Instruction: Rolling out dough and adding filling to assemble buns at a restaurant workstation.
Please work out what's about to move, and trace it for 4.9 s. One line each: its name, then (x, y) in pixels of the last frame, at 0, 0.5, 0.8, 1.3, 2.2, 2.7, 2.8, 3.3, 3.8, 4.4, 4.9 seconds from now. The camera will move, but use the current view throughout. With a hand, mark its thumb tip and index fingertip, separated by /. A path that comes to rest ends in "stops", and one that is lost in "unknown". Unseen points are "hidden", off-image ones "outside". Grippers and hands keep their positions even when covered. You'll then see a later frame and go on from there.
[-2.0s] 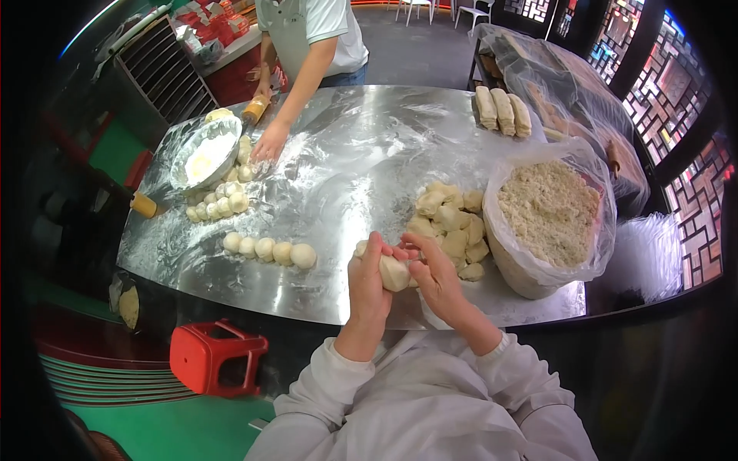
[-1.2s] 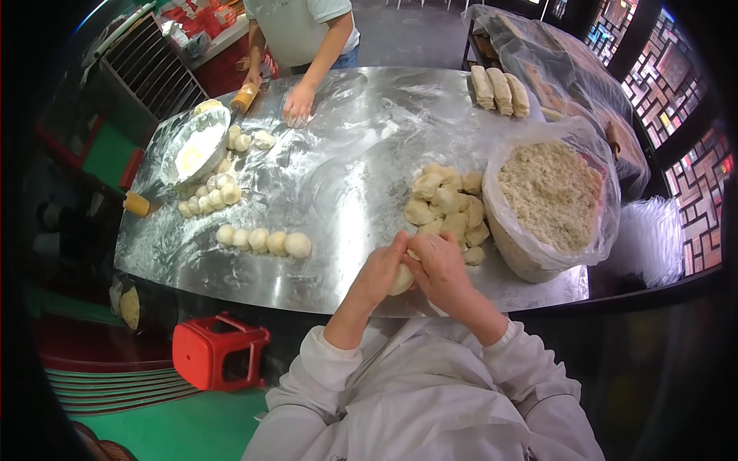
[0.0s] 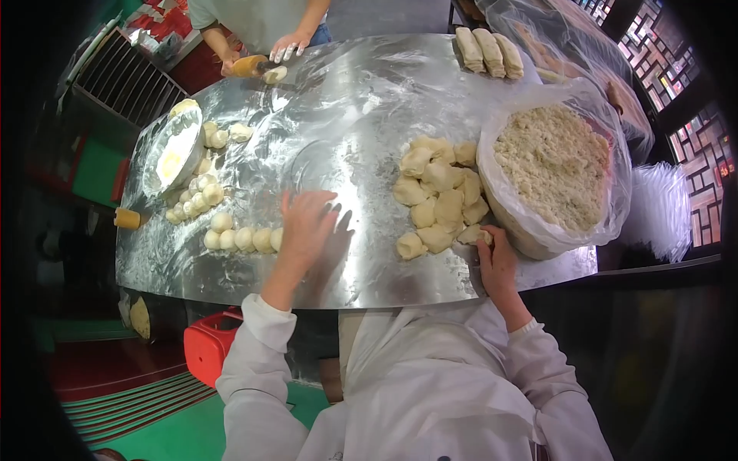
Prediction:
pale dough piece for a bun: (409, 244) (381, 242) (373, 243) (360, 245) (353, 249) (333, 252) (330, 253) (347, 261) (354, 257) (395, 228) (531, 152)
left hand: (335, 216)/(334, 198) (394, 250)/(385, 232) (425, 248)/(422, 225) (362, 258)/(351, 228) (352, 226)/(346, 196) (324, 243)/(327, 234) (323, 247)/(323, 231) (351, 256)/(351, 242) (357, 255)/(355, 236) (403, 220)/(409, 209) (541, 139)/(533, 138)
right hand: (480, 242)/(485, 228) (478, 243)/(483, 228) (480, 241)/(481, 229) (477, 243)/(478, 231) (473, 252)/(475, 239) (366, 322)/(351, 289) (360, 325)/(341, 291) (457, 248)/(451, 217) (522, 144)/(526, 126) (519, 181)/(531, 171) (555, 178)/(562, 147)

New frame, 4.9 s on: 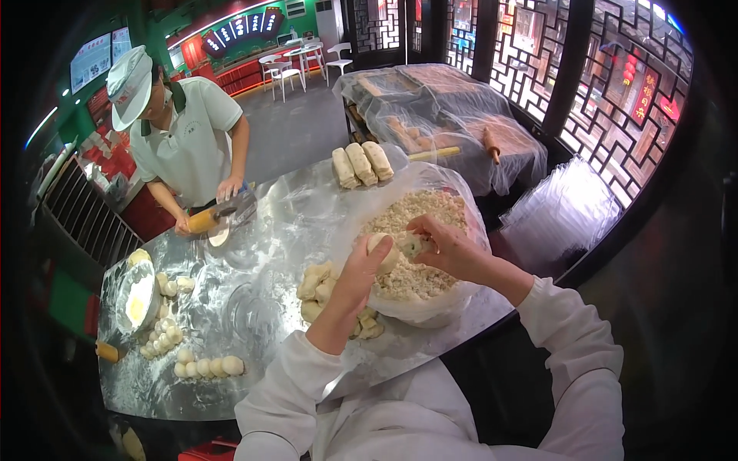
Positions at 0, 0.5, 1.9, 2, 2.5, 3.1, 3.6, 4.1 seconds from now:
pale dough piece for a bun: (383, 251) (383, 253) (305, 322) (309, 331) (295, 339) (268, 354) (298, 377) (241, 361)
left hand: (386, 238)/(388, 236) (388, 246)/(387, 234) (321, 317)/(330, 302) (319, 323)/(329, 309) (294, 316)/(323, 314) (265, 334)/(293, 304) (289, 333)/(330, 344) (243, 335)/(267, 334)
right hand: (414, 261)/(410, 234) (427, 248)/(426, 236) (316, 321)/(302, 304) (319, 326)/(307, 314) (315, 328)/(318, 319) (285, 319)/(282, 299) (310, 361)/(314, 355) (351, 332)/(349, 325)

